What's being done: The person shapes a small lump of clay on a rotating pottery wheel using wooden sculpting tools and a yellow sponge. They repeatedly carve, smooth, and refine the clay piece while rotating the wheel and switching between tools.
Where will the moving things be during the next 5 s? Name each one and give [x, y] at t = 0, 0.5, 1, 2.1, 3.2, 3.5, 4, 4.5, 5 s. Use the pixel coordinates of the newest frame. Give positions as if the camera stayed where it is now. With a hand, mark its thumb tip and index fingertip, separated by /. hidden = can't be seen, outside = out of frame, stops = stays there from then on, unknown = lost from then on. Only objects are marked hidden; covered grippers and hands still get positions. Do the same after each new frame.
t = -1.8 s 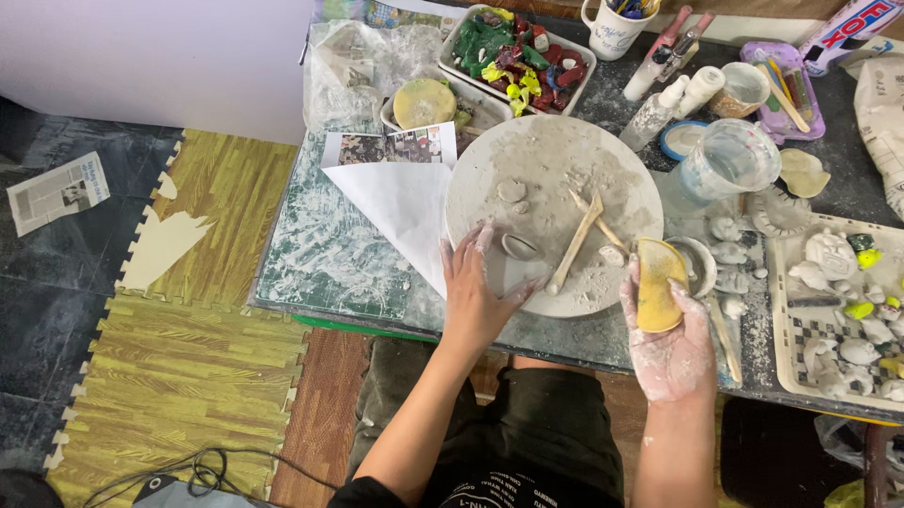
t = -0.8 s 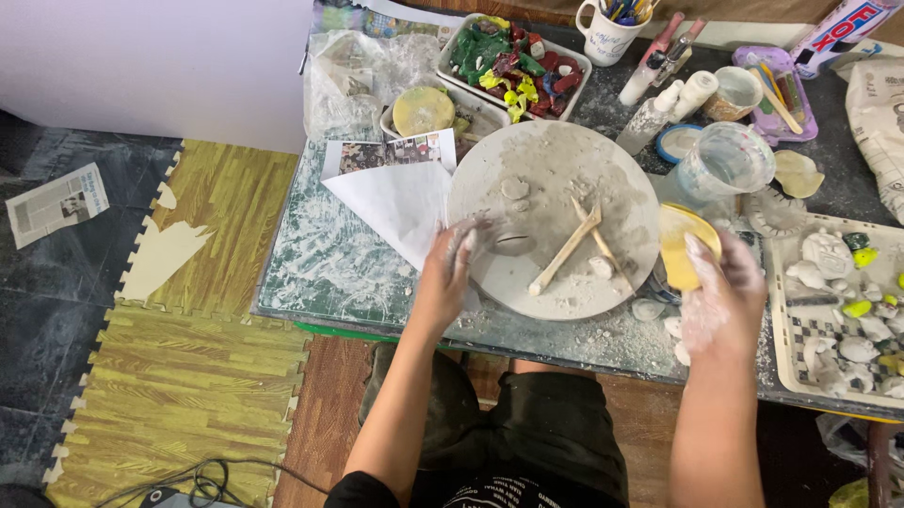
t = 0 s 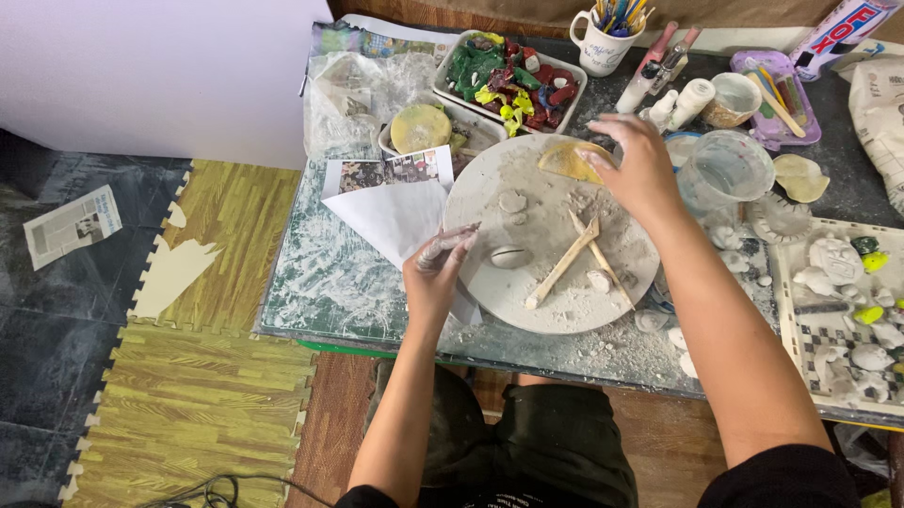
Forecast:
yellow half-round sponge: [575, 161] [538, 156] stops
oval grey clay lump: [508, 257] [508, 257] [508, 257] [508, 257] [540, 274] [541, 271] [530, 274] [531, 251] [528, 242]
flat wooden sculpting knife: [564, 264] [564, 264] [564, 264] [564, 264] [564, 264] [564, 264] [564, 264] [591, 255] [630, 234]
left hand: [471, 234]/[475, 225] [455, 241]/[458, 233] [447, 248]/[452, 244] [459, 269]/[465, 235] [537, 312]/[550, 257] [533, 311]/[549, 254] [516, 303]/[555, 257] [532, 284]/[523, 229] [499, 246]/[532, 226]
right hand: [575, 142]/[586, 118] [646, 202]/[634, 180] [645, 251]/[642, 238] [624, 293]/[640, 263] [666, 303]/[688, 270] [664, 306]/[684, 280] [650, 303]/[668, 280] [609, 275]/[595, 264] [612, 257]/[629, 233]

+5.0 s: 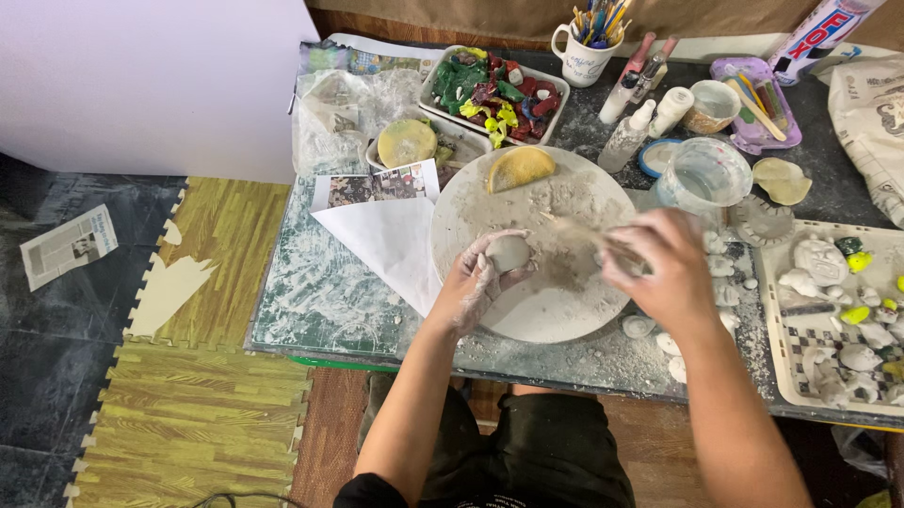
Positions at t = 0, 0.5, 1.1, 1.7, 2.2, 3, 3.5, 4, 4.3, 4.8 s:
oval grey clay lump: [507, 254] [526, 262] [523, 270] stops
flat wooden sculpting knife: [607, 243] [674, 268] [601, 304] [600, 310] [588, 305] [589, 301] [586, 298] [589, 299] [586, 299] [578, 297]
left hand: [486, 257]/[520, 236] [515, 265]/[540, 247] [499, 271]/[537, 254] [505, 275]/[542, 255] stops
right hand: [600, 264]/[616, 239] [688, 273]/[677, 267] [603, 319]/[607, 301] [585, 316]/[600, 308] [581, 311]/[585, 298] [577, 301]/[582, 289] [570, 296]/[573, 286] [574, 297]/[578, 285] [576, 300]/[576, 288] [567, 296]/[568, 283]

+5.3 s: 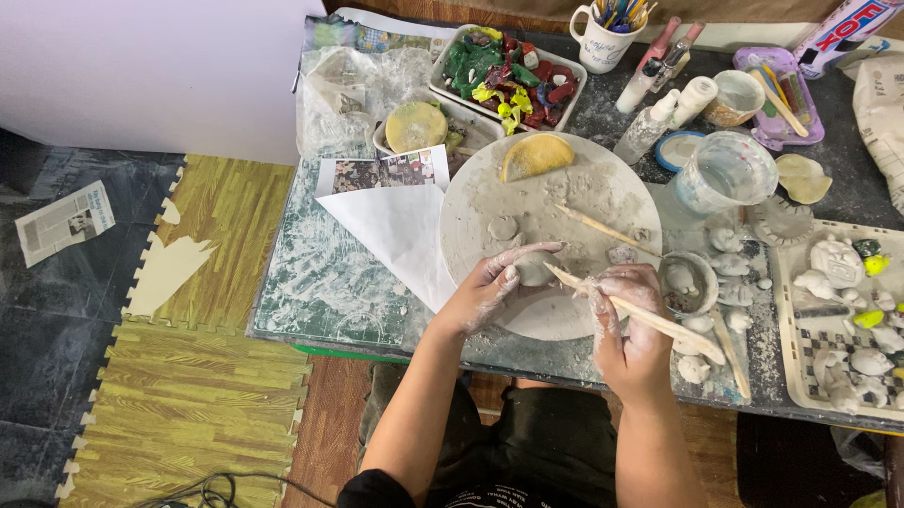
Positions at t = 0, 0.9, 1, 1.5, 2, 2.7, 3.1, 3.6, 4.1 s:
flat wooden sculpting knife: [633, 310] [619, 329] [624, 325] [641, 325] [623, 320] [624, 318] [616, 322] [624, 313] [614, 313]
right hand: [598, 297]/[606, 283] [583, 303]/[600, 299] [585, 298]/[603, 293] [600, 302]/[612, 294] [584, 297]/[597, 290] [583, 296]/[597, 288] [572, 296]/[587, 286] [585, 293]/[597, 286] [574, 292]/[587, 285]

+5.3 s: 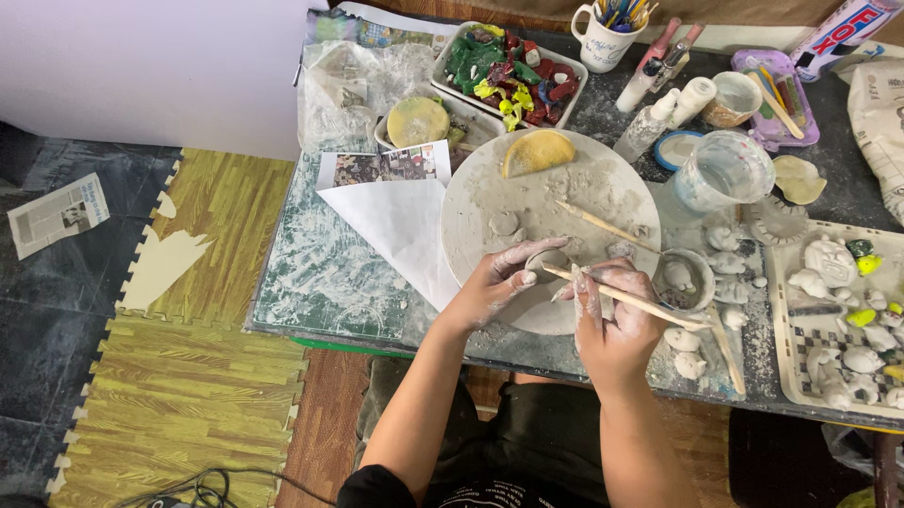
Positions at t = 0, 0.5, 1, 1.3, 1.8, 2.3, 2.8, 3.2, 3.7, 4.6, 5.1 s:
flat wooden sculpting knife: [624, 298] [620, 305] [617, 318] [651, 309] [650, 292] [642, 290] [635, 291] [630, 295] [622, 301] [619, 323] [619, 328]
right hand: [584, 274]/[596, 281] [581, 284]/[590, 282] [577, 295]/[589, 288] [608, 289]/[615, 287] [608, 275]/[618, 277] [596, 273]/[611, 276] [592, 273]/[605, 278] [589, 275]/[599, 281] [581, 284]/[590, 280] [581, 301]/[585, 294] [585, 311]/[589, 300]

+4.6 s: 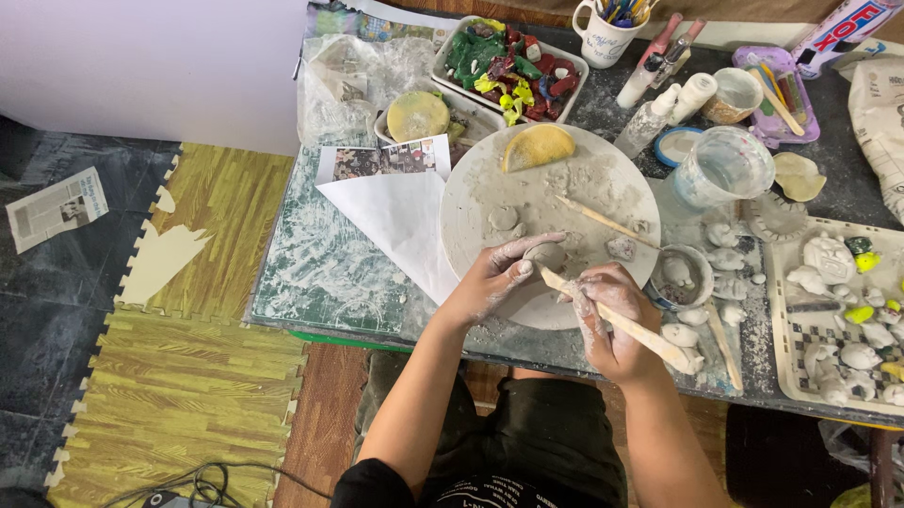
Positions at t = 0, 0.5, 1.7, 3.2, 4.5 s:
flat wooden sculpting knife: [617, 319] [617, 324] [614, 329] [660, 291] [669, 278]
right hand: [580, 296]/[584, 289] [584, 307]/[588, 295] [583, 309]/[585, 297] [621, 289]/[628, 271] [640, 264]/[638, 266]

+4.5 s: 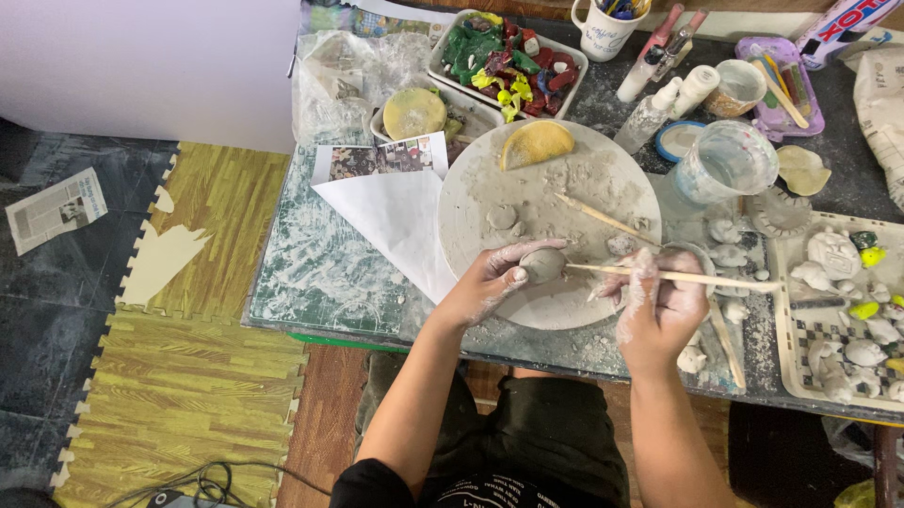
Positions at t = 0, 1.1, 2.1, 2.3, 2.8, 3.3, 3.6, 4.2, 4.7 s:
flat wooden sculpting knife: [671, 275] [660, 268] [664, 305] [657, 303] [652, 302] [644, 313] [641, 317] [637, 323] [634, 326]
right hand: [641, 261]/[639, 263] [630, 252]/[630, 260] [640, 289]/[638, 282] [635, 290]/[633, 284] [629, 288]/[629, 283] [621, 299]/[622, 291] [617, 299]/[620, 295] [613, 303]/[616, 300] [611, 306]/[610, 305]

